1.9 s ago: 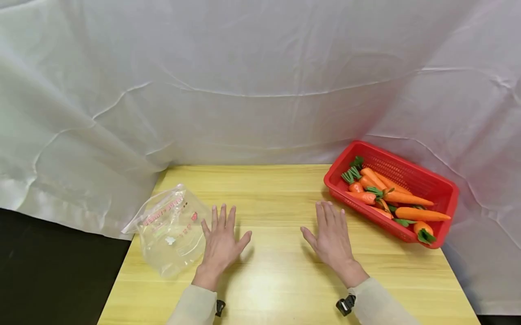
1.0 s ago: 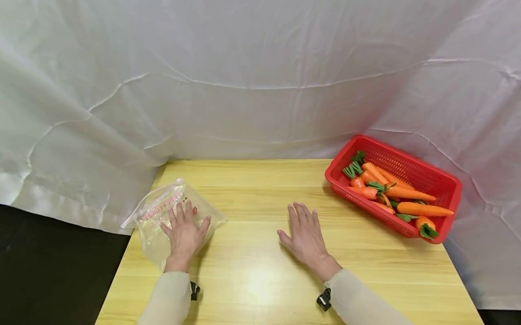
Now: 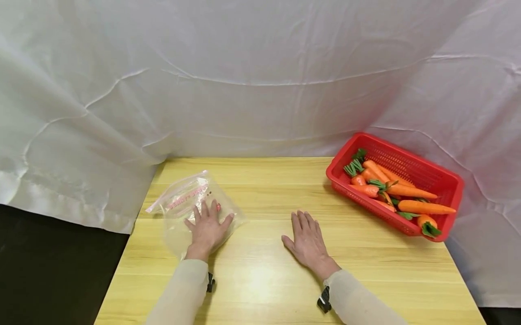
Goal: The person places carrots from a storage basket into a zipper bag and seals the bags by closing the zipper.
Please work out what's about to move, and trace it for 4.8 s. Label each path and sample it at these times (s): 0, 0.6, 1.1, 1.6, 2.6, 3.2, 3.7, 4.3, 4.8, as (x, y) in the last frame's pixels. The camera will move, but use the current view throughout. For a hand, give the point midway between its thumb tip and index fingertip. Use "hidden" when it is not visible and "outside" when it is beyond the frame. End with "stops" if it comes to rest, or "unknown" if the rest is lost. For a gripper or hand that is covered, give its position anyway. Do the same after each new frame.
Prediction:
clear plastic zipper bag: (193, 212) (236, 209) (267, 226) (273, 227) (255, 223) (256, 222) (250, 217) (255, 215) (272, 214)
left hand: (225, 207) (265, 218) (289, 249) (271, 245) (277, 217) (296, 218) (289, 215) (286, 206) (276, 211)
right hand: (290, 224) (299, 218) (305, 214) (311, 218) (307, 231) (308, 229) (307, 228) (303, 219) (310, 217)

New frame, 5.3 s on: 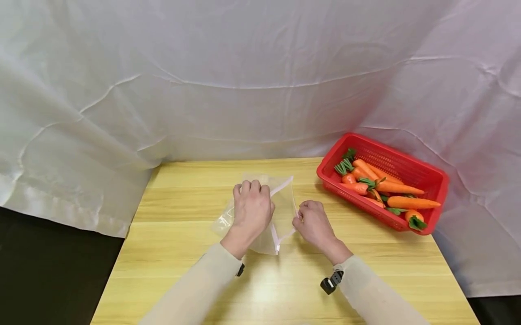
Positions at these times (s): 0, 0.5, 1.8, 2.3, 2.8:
clear plastic zipper bag: (260, 215) (252, 225) (256, 219) (252, 217) (249, 216)
left hand: (267, 198) (267, 210) (265, 213) (261, 209) (259, 208)
right hand: (300, 221) (296, 222) (302, 219) (320, 205) (347, 184)

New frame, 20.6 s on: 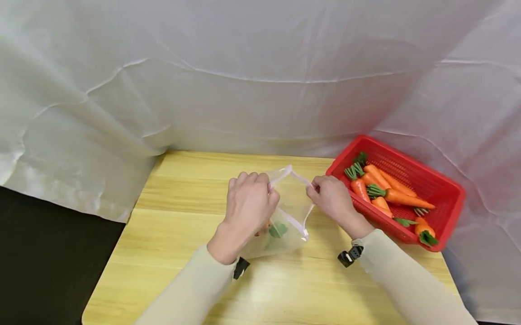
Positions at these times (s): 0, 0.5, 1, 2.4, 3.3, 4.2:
right hand: (314, 190) (310, 199) (307, 202) (408, 192) (414, 202) (413, 201)

